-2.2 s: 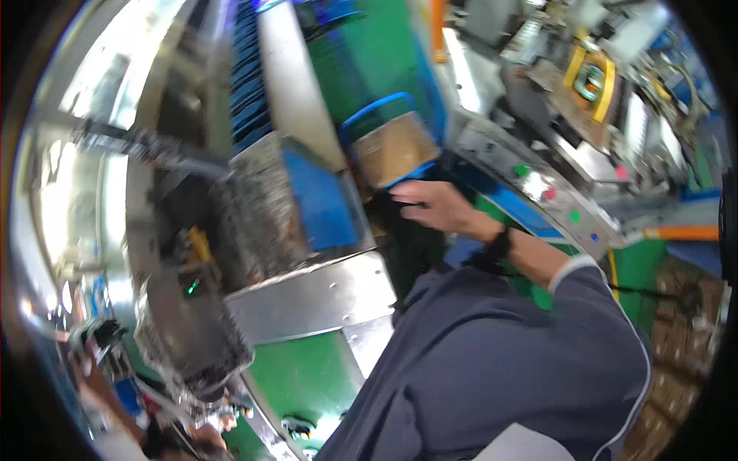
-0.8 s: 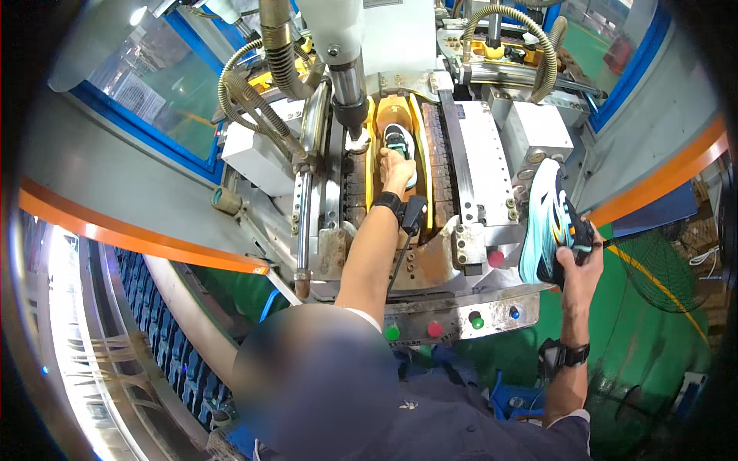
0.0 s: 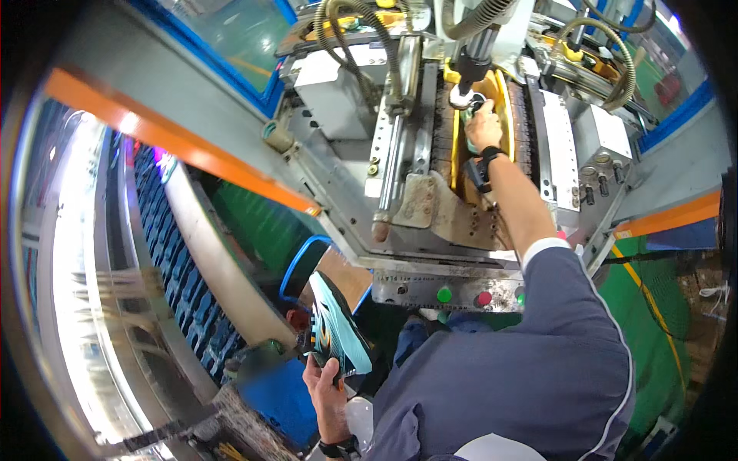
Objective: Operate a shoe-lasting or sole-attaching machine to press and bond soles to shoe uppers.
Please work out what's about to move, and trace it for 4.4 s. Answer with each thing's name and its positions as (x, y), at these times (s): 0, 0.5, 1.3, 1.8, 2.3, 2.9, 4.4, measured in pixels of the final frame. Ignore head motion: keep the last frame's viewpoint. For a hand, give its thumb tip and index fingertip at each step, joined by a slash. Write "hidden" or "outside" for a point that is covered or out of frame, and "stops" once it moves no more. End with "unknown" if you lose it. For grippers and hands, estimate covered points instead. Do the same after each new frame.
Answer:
black and turquoise sneaker: (336, 328) (359, 386) outside outside outside stops
black and turquoise sneaker: (475, 111) (467, 131) hidden hidden hidden hidden hidden
left hand: (334, 362)/(327, 342) (371, 396)/(370, 386) outside outside (332, 449)/(330, 444) outside (267, 441)/(259, 441)
right hand: (472, 120)/(486, 106) (417, 276)/(413, 274) (254, 323)/(246, 316) (224, 359)/(226, 349) (224, 367)/(225, 360) (219, 380)/(226, 369) (223, 390)/(226, 383)

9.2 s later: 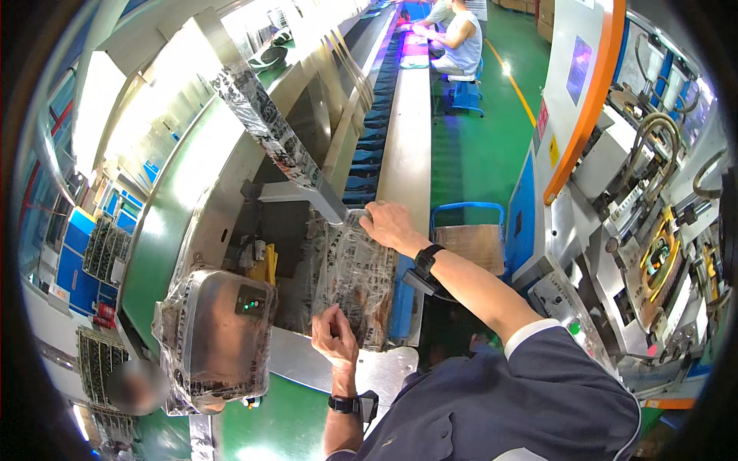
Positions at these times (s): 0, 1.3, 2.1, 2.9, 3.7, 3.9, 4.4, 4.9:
black and turquoise sneaker: (268, 58) (268, 58) (268, 58) (268, 58) (199, 166) (184, 182) (355, 282) (348, 273)
left hand: (338, 311)/(336, 307) (339, 304)/(334, 299) (352, 325)/(348, 321) (269, 316)/(257, 295) (193, 179)/(175, 165) (156, 198)/(150, 193) (292, 300)/(287, 290) (316, 281)/(296, 267)
right hand: (363, 219)/(375, 216) (403, 391)/(396, 387) (369, 404)/(376, 415) (382, 314)/(375, 303) (351, 261)/(358, 260) (348, 269)/(356, 266) (380, 279)/(356, 233) (354, 278)/(333, 243)

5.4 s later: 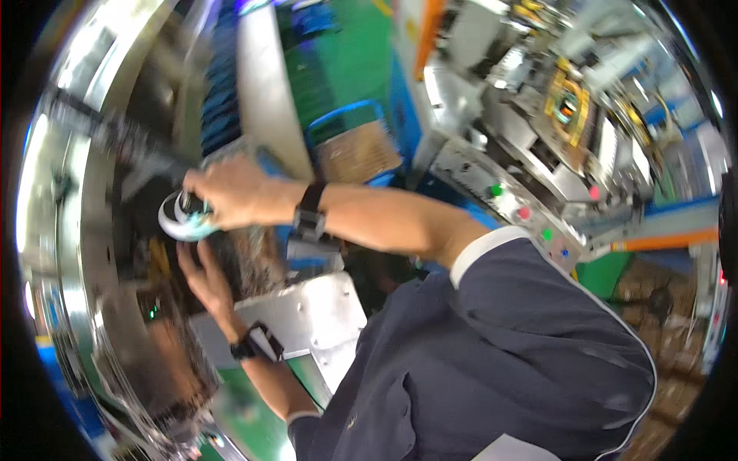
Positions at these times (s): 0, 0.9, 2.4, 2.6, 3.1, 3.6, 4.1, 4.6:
black and turquoise sneaker: (565, 108) (576, 102) (442, 181) (437, 224) (423, 298) (414, 290) (409, 300) (407, 303)
black and turquoise sneaker: (190, 214) (634, 162) (560, 94) stops
left hand: (201, 242)/(181, 240) (570, 107)/(552, 97) (448, 200)/(431, 195) (443, 240)/(425, 233) (428, 307)/(416, 307) (418, 301)/(411, 301) (413, 311)/(407, 309) (411, 313)/(404, 312)
right hand: (211, 219)/(202, 188) (628, 172)/(635, 167) (530, 134)/(529, 130) (498, 167)/(497, 165) (470, 175)/(469, 172) (462, 186)/(461, 177) (452, 191)/(452, 178) (464, 192)/(461, 179)

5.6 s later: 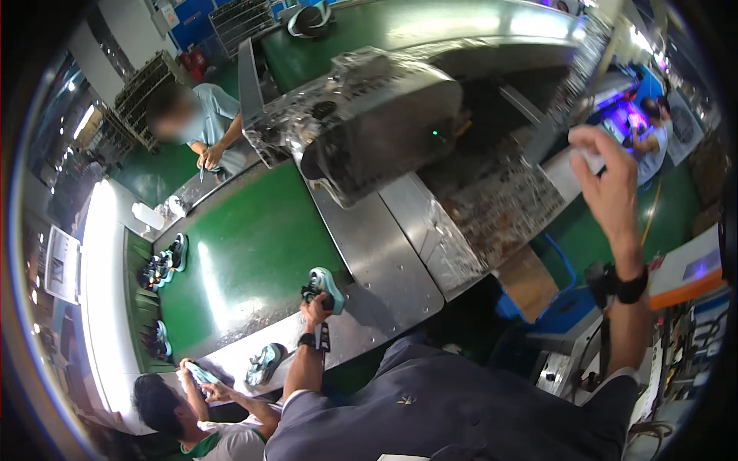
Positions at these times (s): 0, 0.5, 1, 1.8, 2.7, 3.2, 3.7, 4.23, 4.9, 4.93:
black and turquoise sneaker: (323, 292) (278, 212) (263, 200) stops
black and turquoise sneaker: hidden hidden hidden hidden (625, 434) (630, 431) (598, 339) (510, 350) (286, 272) (272, 276)
black and turquoise sneaker: (309, 21) (322, 21) (331, 22) (615, 310) outside (607, 459) (619, 426) (619, 421) hidden hidden
left hand: (325, 290)/(322, 290) (285, 215)/(275, 219) (333, 254)/(331, 254) (568, 268)/(577, 308) (603, 434)/(614, 413) (608, 425)/(605, 425) (576, 341)/(575, 330) (479, 353)/(476, 348) (284, 285)/(282, 285) (272, 285)/(271, 283)
right hand: (575, 155)/(576, 134) (332, 26)/(298, 17) (321, 21)/(327, 6) (650, 277)/(644, 259) outside (613, 460)/outside (615, 423)/(616, 432) (546, 377)/(546, 376) (568, 305)/(570, 302) (566, 287)/(567, 284)

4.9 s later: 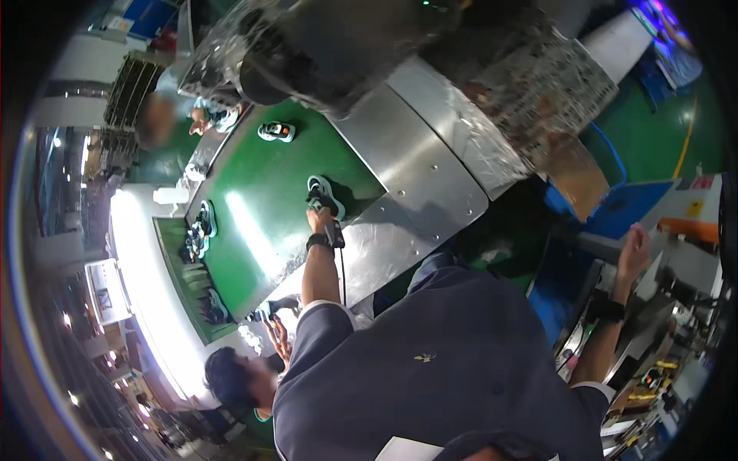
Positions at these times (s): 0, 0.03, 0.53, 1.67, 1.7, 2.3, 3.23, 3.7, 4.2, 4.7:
black and turquoise sneaker: (324, 198) (311, 206) (324, 205) stops
left hand: (326, 210)/(325, 210) (314, 213)/(313, 211) (416, 198)/(416, 208) (556, 105)/(541, 112) (556, 105)/(540, 112) (542, 109)/(540, 103) (531, 114)/(531, 106) (532, 110)/(534, 101) (536, 108)/(531, 105) (539, 108)/(538, 102)
right hand: (630, 231)/(632, 227) (630, 210)/(631, 205) (597, 51)/(602, 53) (568, 42)/(572, 36) (568, 41)/(572, 36) (567, 45)/(570, 38) (570, 51)/(571, 48) (572, 55)/(570, 47) (563, 47)/(565, 39) (571, 49)/(571, 41)

